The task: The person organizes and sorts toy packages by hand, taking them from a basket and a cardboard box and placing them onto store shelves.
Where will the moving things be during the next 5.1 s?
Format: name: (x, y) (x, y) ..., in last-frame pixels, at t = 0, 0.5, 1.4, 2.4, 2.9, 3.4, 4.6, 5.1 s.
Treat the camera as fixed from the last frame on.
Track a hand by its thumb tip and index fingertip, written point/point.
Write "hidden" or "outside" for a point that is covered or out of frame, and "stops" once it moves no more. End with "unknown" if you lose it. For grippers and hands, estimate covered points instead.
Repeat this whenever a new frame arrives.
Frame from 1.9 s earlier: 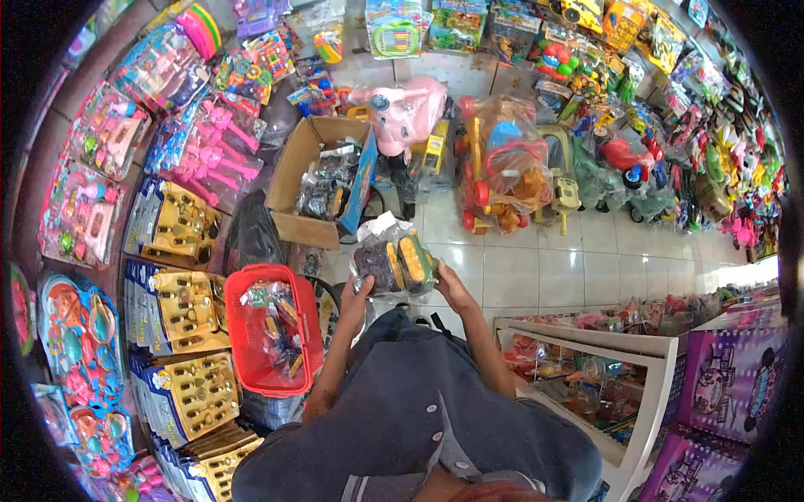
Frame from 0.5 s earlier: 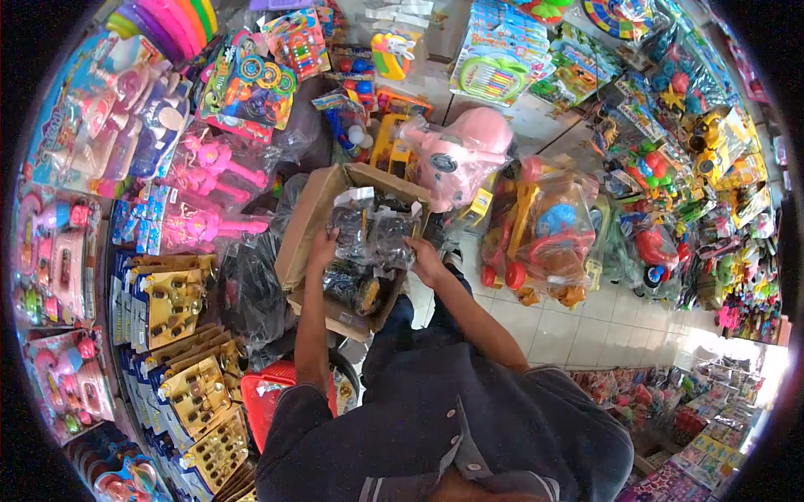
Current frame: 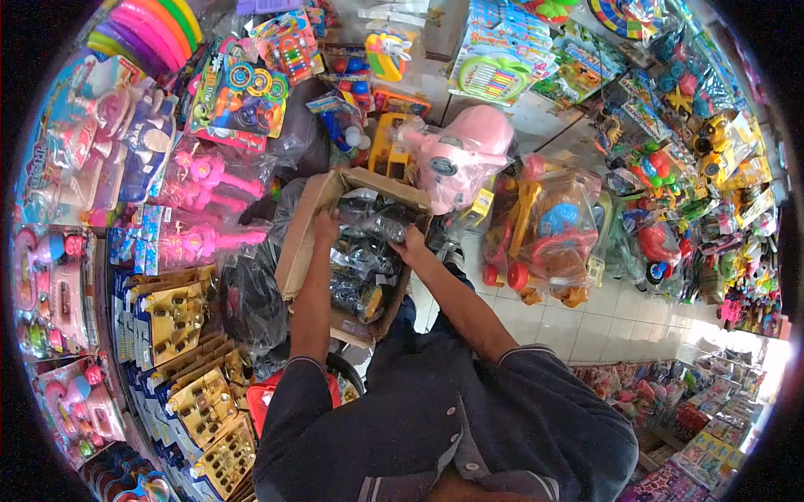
left hand: (336, 210)/(328, 203) (366, 235)/(357, 216) (368, 264)/(338, 220) (424, 341)/(415, 339) (434, 355)/(428, 351) (418, 393)/(414, 390) (340, 464)/(348, 455) (308, 441)/(312, 437)
right hand: (406, 221)/(400, 220) (389, 247)/(395, 219) (398, 271)/(402, 257) (429, 332)/(431, 329) (482, 344)/(482, 342) (469, 391)/(469, 390) (362, 439)/(358, 432) (316, 461)/(312, 456)

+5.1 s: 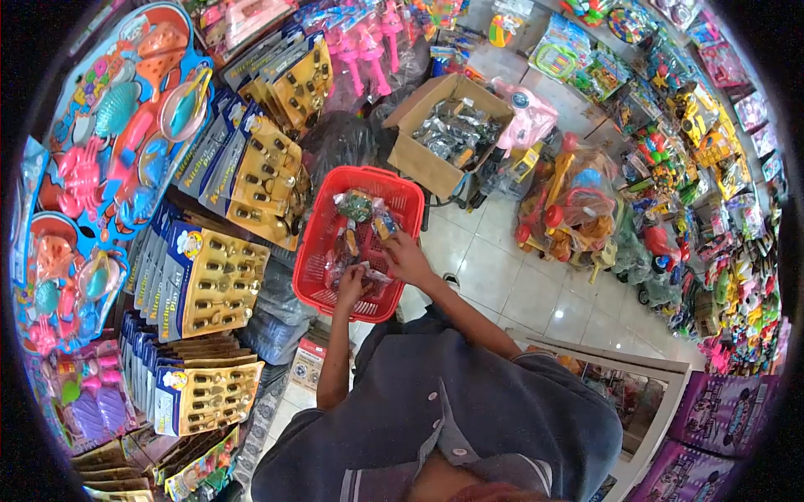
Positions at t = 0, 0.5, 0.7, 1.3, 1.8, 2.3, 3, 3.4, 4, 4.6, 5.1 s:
bagged blue toy vehicle: (366, 279) (366, 279) (361, 280) (359, 272) (360, 271) (414, 237) (485, 197) (511, 193) (497, 140) (453, 122) (447, 125)
bagged black toy vehicle: (384, 227) (384, 227) (385, 225) (383, 226) (407, 224) (470, 221) (522, 202) (532, 205) (519, 155) (475, 123) (468, 121)
left hand: (359, 266)/(364, 266) (365, 286)/(347, 268) (359, 296)/(345, 272) (356, 279)/(353, 265) (342, 279)/(342, 267) (391, 231)/(394, 224) (480, 196)/(473, 192) (512, 187)/(497, 184) (502, 133)/(492, 132) (455, 108)/(445, 119) (444, 112)/(432, 114)
right hand: (386, 252)/(385, 243) (380, 255)/(378, 239) (377, 258)/(381, 237) (383, 245)/(384, 239) (427, 243)/(427, 227) (487, 249)/(494, 232) (554, 225)/(562, 194) (564, 221)/(564, 196) (544, 143)/(542, 136) (494, 111)/(498, 107) (485, 112)/(495, 98)

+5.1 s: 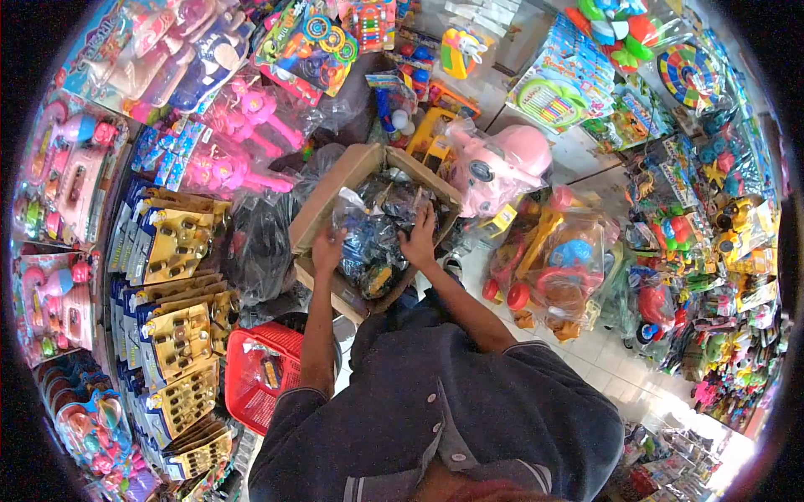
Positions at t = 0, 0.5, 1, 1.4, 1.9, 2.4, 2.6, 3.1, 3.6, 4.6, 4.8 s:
bagged blue toy vehicle: (359, 236) (363, 236) (370, 234) (375, 236) (375, 236) (375, 236) (375, 236) (375, 236) hidden hidden hidden
bagged dark toy vehicle with tan top: (269, 370) (269, 370) (269, 370) (269, 370) (269, 370) (269, 370) (269, 370) (269, 370) (269, 370) (269, 370) (278, 355)
left hand: (346, 233)/(337, 228) (362, 243)/(343, 218) (362, 237)/(345, 214) (412, 300)/(416, 302) (425, 324)/(420, 322) (419, 327)/(417, 330) (417, 359)/(415, 356) (397, 391)/(397, 388) (361, 411)/(365, 406) (257, 371)/(258, 365) (271, 358)/(271, 351)
right hand: (404, 230)/(422, 204) (381, 259)/(374, 233) (383, 264)/(380, 237) (441, 270)/(440, 268) (440, 300)/(443, 296) (444, 326)/(446, 322) (451, 350)/(452, 346) (422, 402)/(423, 398) (405, 391)/(406, 387) (272, 392)/(272, 376) (267, 368)/(271, 347)

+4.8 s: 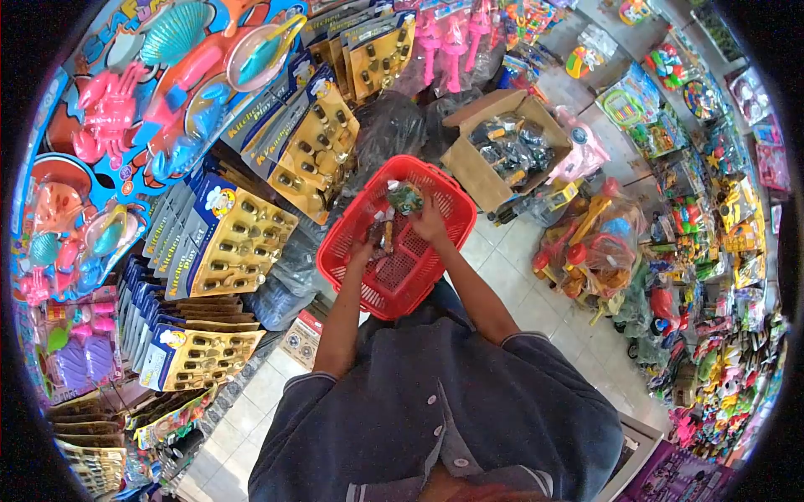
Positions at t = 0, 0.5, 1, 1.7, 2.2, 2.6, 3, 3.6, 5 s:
bagged dark toy vehicle with tan top: (383, 233) (383, 233) (381, 237) (436, 267) (556, 273) (572, 261) (546, 207) (528, 160) (513, 168)
bagged green toy vehicle with tan top: (404, 198) (403, 212) (415, 223) (466, 270) (561, 284) (585, 276) (572, 222) (564, 160) (534, 155)
left hand: (371, 237)/(369, 233) (376, 238)/(374, 237) (369, 248)/(377, 245) (416, 270)/(420, 257) (548, 271)/(548, 257) (564, 257)/(564, 251) (534, 201)/(530, 192) (519, 158)/(519, 145) (503, 161)/(496, 151)
right hand: (409, 212)/(427, 189) (402, 217)/(412, 196) (438, 212)/(429, 212) (487, 270)/(471, 261) (582, 285)/(571, 274) (606, 277)/(593, 266) (592, 221)/(575, 217) (578, 160)/(564, 157) (538, 165)/(545, 161)

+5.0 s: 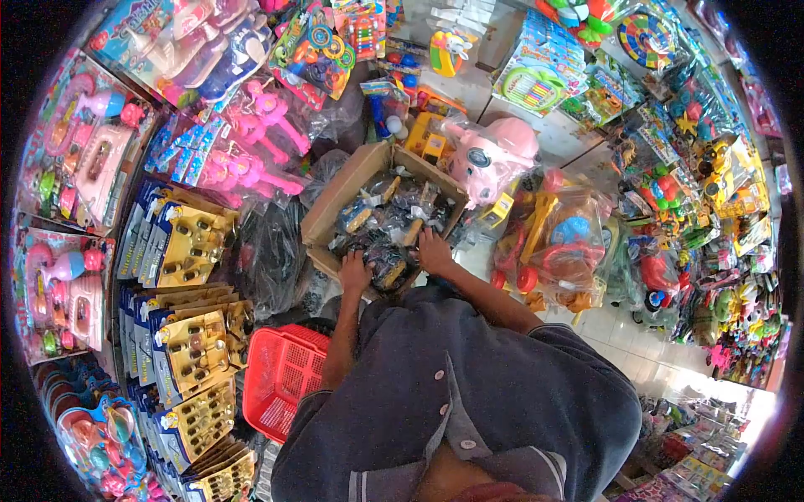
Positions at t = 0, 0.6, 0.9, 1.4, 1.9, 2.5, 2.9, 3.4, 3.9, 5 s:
left hand: (371, 263)/(361, 253) (380, 257)/(364, 241) (376, 262)/(365, 250) (370, 259)/(362, 249) (350, 259)/(345, 248) (337, 290)/(352, 284) (339, 301)/(347, 302) (337, 265)/(332, 260) (306, 233)/(306, 234) (330, 256)/(329, 258)
right hand: (412, 253)/(424, 239) (434, 228)/(444, 212) (468, 185)/(466, 195) (462, 188)/(468, 181) (462, 207)/(459, 199) (367, 296)/(354, 291) (373, 296)/(361, 291) (383, 236)/(381, 239) (407, 205)/(407, 203) (412, 186)/(427, 169)

